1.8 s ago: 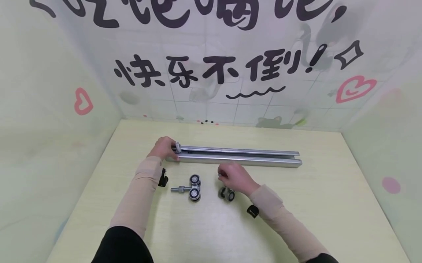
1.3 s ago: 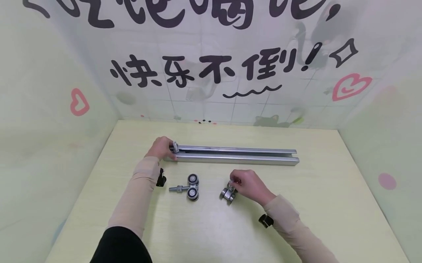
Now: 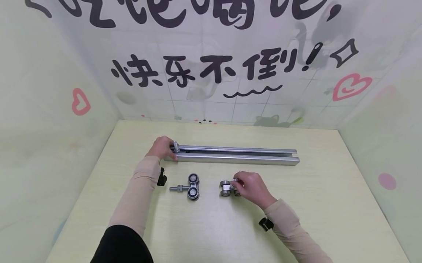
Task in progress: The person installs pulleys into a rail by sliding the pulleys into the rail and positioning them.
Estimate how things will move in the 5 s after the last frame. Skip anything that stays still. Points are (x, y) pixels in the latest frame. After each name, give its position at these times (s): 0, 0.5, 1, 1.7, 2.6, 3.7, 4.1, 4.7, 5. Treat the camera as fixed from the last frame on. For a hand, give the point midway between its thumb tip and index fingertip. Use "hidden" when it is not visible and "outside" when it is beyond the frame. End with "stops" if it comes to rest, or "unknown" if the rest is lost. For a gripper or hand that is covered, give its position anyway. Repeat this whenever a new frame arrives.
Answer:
metal four-wheel pulley with bolt: (229, 188) (229, 188) (229, 189) (230, 187) (261, 176) (285, 172) (294, 172) (304, 170) (308, 168)
right hand: (227, 183) (226, 183) (226, 184) (228, 181) (262, 169) (286, 165) (296, 165) (307, 163) (310, 161)

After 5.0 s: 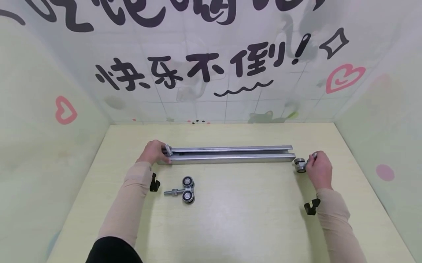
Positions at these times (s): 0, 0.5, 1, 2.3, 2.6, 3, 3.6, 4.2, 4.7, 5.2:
metal four-wheel pulley with bolt: (303, 164) (303, 156) (300, 153) (292, 150) (289, 149) (286, 150) (275, 150) (268, 150) stops
right hand: (306, 157) (305, 150) (302, 146) (289, 145) (286, 145) (283, 145) (271, 145) (262, 146) (269, 149) (271, 153)

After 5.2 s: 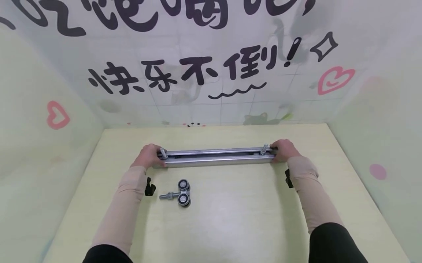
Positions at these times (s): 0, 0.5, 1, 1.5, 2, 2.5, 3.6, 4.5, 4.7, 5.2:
metal four-wheel pulley with bolt: (264, 150) (264, 150) (264, 150) (264, 150) (264, 150) (265, 150) (260, 151) (243, 151) (239, 151) (234, 151)
left hand: (160, 159) (161, 157) (190, 139) (238, 138) (261, 142) (263, 146) (256, 147) (239, 148) (236, 148) (230, 148)

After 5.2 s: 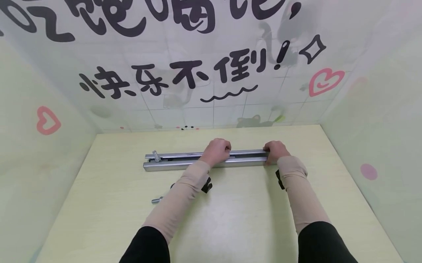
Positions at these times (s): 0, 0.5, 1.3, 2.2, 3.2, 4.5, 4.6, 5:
metal four-wheel pulley with bolt: (227, 153) (220, 153) (215, 154) (211, 154) stops
left hand: (222, 150) (215, 151) (209, 151) (203, 147) (149, 158) (152, 163) stops
right hand: (259, 156) (259, 156) (258, 156) (258, 156) (258, 157) (244, 147) (235, 145) (181, 165)

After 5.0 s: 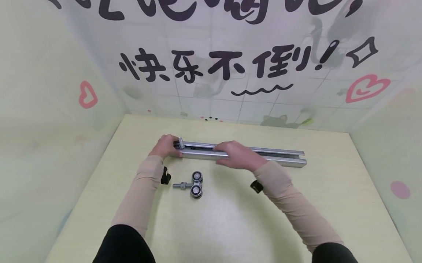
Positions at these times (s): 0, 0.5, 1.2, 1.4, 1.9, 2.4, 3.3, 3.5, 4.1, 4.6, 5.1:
metal four-wheel pulley with bolt: (194, 185) (194, 185) (194, 181) (195, 181) (195, 181) (198, 182) (204, 188) (207, 186) (207, 187) (208, 191) (211, 188)
right hand: (209, 155) (177, 181) (176, 186) (175, 185) (175, 184) (180, 185) (196, 181) (201, 181) (200, 180) (202, 182) (208, 183)

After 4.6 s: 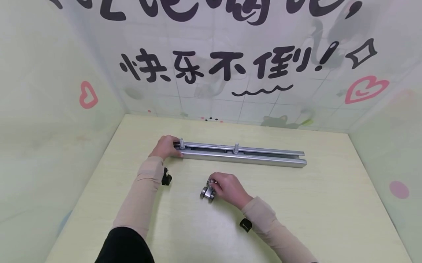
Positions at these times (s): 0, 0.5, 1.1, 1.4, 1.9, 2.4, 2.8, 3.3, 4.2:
metal four-wheel pulley with bolt: (209, 191) (212, 188) (213, 188) (213, 187) (213, 187) (224, 182) (239, 177) (259, 174) (285, 172)
right hand: (203, 182) (209, 183) (210, 183) (209, 184) (210, 183) (221, 175) (237, 171) (259, 167) (286, 165)

